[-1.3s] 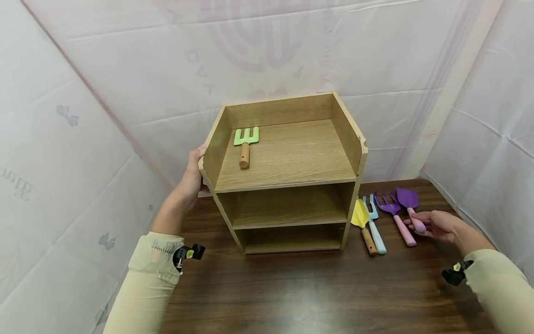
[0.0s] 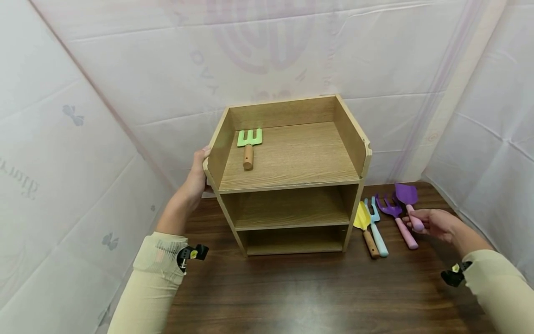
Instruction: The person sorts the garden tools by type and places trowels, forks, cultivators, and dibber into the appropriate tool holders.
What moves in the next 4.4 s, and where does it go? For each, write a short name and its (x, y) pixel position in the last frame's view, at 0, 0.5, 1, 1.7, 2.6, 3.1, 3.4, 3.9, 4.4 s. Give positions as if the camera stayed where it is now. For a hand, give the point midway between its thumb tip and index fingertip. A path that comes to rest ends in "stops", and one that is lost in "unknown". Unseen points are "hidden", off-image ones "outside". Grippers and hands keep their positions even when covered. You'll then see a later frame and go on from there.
purple trowel with pink handle: (410, 206) (410, 205) (408, 207) (412, 207) (408, 179) (393, 171) (387, 165) (385, 151) hidden
right hand: (403, 214) (403, 214) (401, 216) (404, 214) (403, 190) (393, 185) (387, 181) (382, 165) unknown

